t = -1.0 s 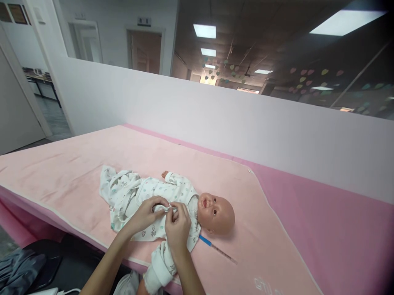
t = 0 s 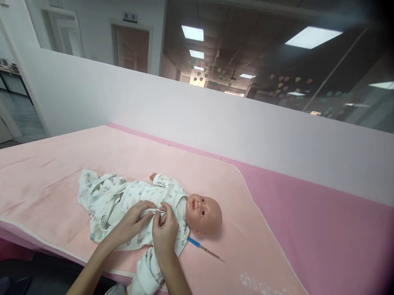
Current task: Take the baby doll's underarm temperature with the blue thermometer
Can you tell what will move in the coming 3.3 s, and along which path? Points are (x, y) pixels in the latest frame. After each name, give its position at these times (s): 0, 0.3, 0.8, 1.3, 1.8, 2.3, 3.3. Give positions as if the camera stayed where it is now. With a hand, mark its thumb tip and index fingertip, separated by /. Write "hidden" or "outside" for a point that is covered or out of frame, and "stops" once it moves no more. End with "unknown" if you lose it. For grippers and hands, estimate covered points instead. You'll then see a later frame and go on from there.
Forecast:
left hand: (154, 211)/(161, 207) (154, 211)/(161, 208) (152, 212)/(158, 213) (152, 211)/(156, 214) (151, 214)/(151, 215) (148, 210)/(151, 211) (136, 215)/(141, 209)
right hand: (161, 212)/(161, 202) (161, 211)/(161, 202) (159, 215)/(159, 205) (159, 214)/(158, 205) (160, 215)/(158, 208) (157, 215)/(154, 209) (144, 213)/(140, 213)

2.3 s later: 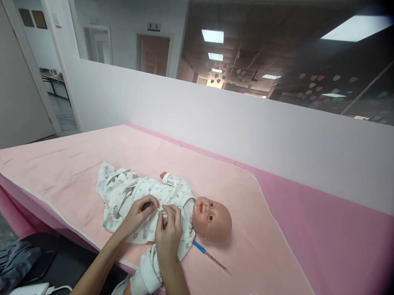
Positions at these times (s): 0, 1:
left hand: (155, 207)/(157, 208) (144, 210)/(149, 205)
right hand: (163, 213)/(161, 206) (151, 209)/(147, 209)

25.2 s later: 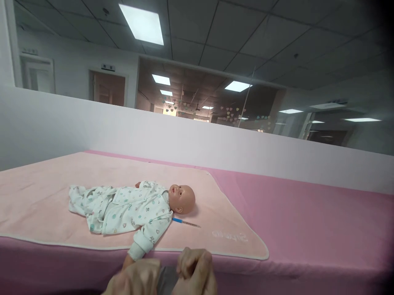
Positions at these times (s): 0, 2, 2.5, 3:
blue-tipped thermometer: (185, 222) (184, 180) (209, 170) (199, 205)

